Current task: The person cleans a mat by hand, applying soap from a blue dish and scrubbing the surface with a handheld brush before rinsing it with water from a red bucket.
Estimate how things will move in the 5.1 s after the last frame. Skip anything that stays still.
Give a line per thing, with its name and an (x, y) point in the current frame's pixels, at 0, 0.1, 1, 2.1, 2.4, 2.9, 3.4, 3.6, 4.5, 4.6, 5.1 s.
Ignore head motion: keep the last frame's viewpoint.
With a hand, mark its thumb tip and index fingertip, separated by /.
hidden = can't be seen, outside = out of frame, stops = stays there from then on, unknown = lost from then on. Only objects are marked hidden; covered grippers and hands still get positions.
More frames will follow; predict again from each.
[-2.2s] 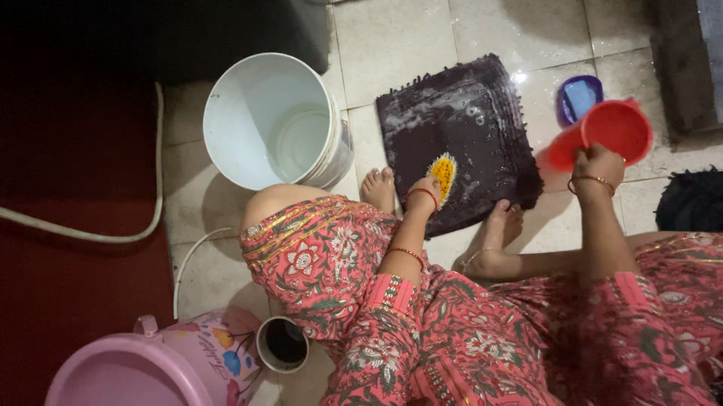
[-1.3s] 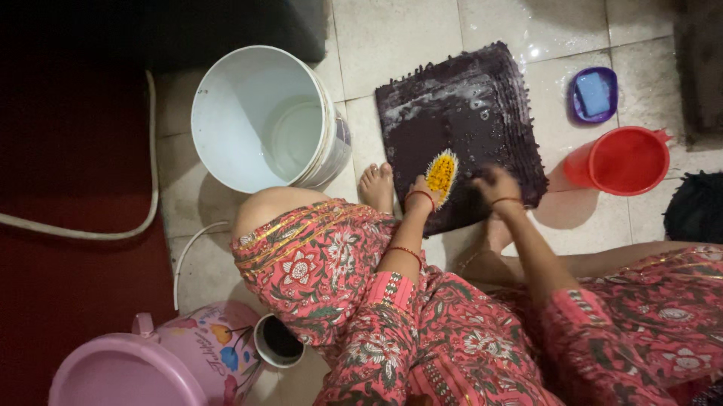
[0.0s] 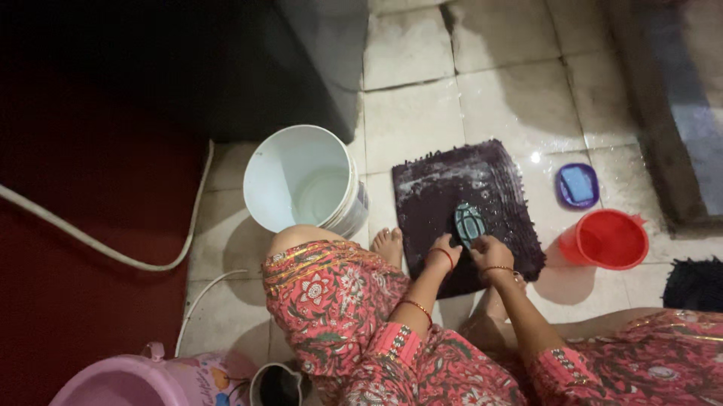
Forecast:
scrub brush with yellow bristles: (470, 227) (469, 228) (471, 222) (471, 222) (471, 222) (471, 222) (471, 222) (471, 222) (462, 208) (461, 203) (479, 191)
left hand: (464, 242)/(450, 229) (464, 247)/(454, 235) (454, 240)/(450, 237) (446, 230)/(446, 230) (456, 240)/(453, 242) (466, 236)/(468, 240) (459, 239)/(461, 242) (455, 252)/(452, 252) (451, 281)/(428, 231) stops
right hand: (473, 251)/(474, 246) (473, 250)/(475, 245) (462, 234)/(461, 229) (446, 228)/(448, 226) (457, 240)/(458, 236) (478, 234)/(478, 230) (507, 223)/(505, 223) (489, 235)/(487, 234) (456, 239)/(481, 213) (458, 238)/(478, 208) (478, 226)/(487, 200)

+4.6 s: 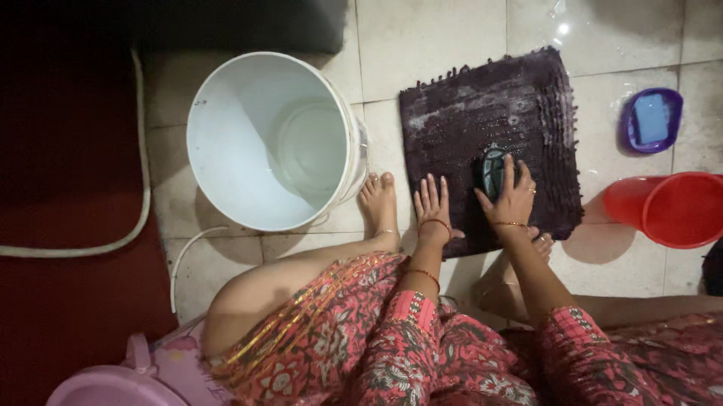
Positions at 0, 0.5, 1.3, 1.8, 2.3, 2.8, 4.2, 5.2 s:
scrub brush with yellow bristles: (496, 174) (526, 157) (550, 142) (571, 121) (504, 127) (426, 153) (428, 119) (531, 142)
right hand: (477, 191)/(510, 156) (506, 178)/(525, 143) (520, 157)/(569, 128) (538, 141)/(574, 108) (494, 158)/(506, 122) (425, 177)/(426, 138) (424, 151)/(427, 109) (510, 169)/(549, 131)

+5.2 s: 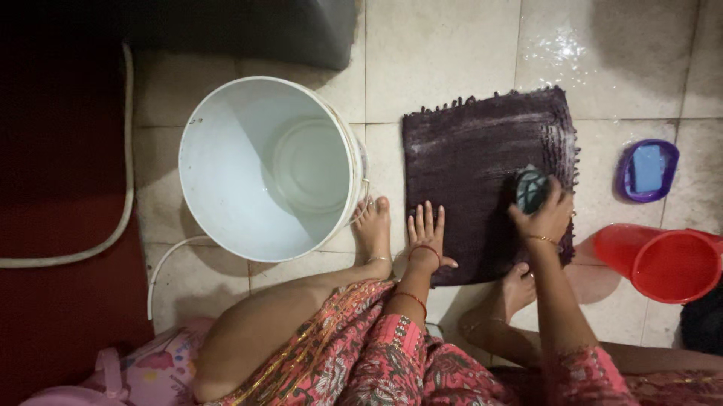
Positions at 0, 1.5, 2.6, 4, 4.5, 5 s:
scrub brush with yellow bristles: (532, 193) (519, 239) (425, 270) (470, 251) (561, 251) (517, 246)
dark purple mat: (489, 187) (489, 187) (488, 174) (493, 170) stops
left hand: (455, 265)/(439, 205) (435, 253)/(427, 215) (408, 217)/(413, 199) (437, 248)/(436, 217) (457, 252)/(451, 236) (434, 277)/(435, 261)
right hand: (507, 209)/(548, 177) (495, 249)/(540, 216) (412, 280)/(411, 257) (457, 263)/(478, 226) (533, 251)/(583, 231) (501, 257)/(534, 226)

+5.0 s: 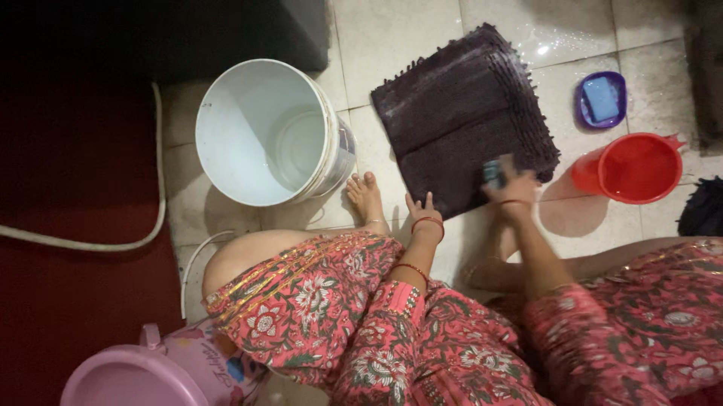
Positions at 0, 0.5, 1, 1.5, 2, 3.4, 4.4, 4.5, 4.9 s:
scrub brush with yellow bristles: (496, 177) (487, 177) (493, 198) (460, 147) (482, 101) (503, 52) (388, 128) (394, 122) (525, 58)
dark purple mat: (464, 123) (465, 125) (466, 148) (465, 145) (457, 123) stops
left hand: (431, 225)/(431, 214) (434, 227)/(432, 214) (452, 241)/(438, 233) (427, 174)/(418, 146) (440, 184)/(405, 140) (445, 181)/(407, 138) (439, 174)/(417, 133) (448, 186)/(412, 149) (446, 185)/(410, 141)
right hand: (484, 191)/(506, 156) (477, 195)/(490, 153) (486, 210)/(493, 190) (449, 165)/(470, 120) (474, 121)/(478, 97) (479, 70)/(501, 37) (386, 148)/(378, 119) (394, 139)/(387, 112) (507, 64)/(546, 48)

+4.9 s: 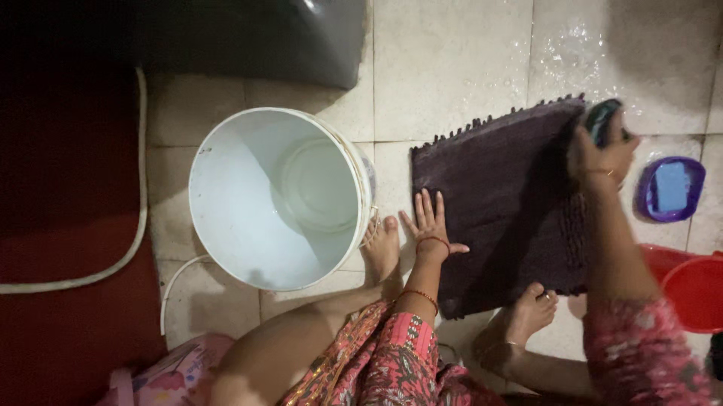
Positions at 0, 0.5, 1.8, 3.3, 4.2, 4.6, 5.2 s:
scrub brush with yellow bristles: (601, 125) (472, 159) (415, 181) (513, 137) (575, 111) (503, 145) (455, 152)
right hand: (577, 129)/(632, 117) (469, 182)/(468, 146) (415, 201)/(412, 165) (494, 158)/(508, 122) (548, 134)/(575, 92) (492, 169)/(499, 132) (450, 176)/(450, 140)

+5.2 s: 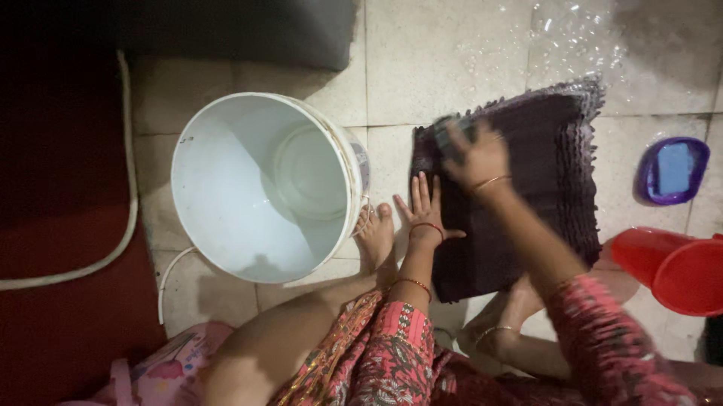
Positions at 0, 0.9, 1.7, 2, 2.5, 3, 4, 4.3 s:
scrub brush with yellow bristles: (456, 140) (604, 136) (515, 154) (445, 170) (450, 175) (579, 128) (627, 196) (617, 232)
left hand: (463, 236)/(432, 176) (465, 241)/(435, 179) (460, 236)/(433, 186) (464, 235)/(454, 206) (463, 235)/(453, 205) (465, 235)/(453, 200) (467, 235)/(456, 198) (468, 244)/(460, 207)
right hand: (450, 165)/(451, 127) (576, 154)/(611, 118) (491, 172)/(515, 137) (443, 188)/(437, 158) (447, 195)/(444, 162) (547, 136)/(598, 108) (598, 195)/(661, 185) (585, 228)/(658, 223)

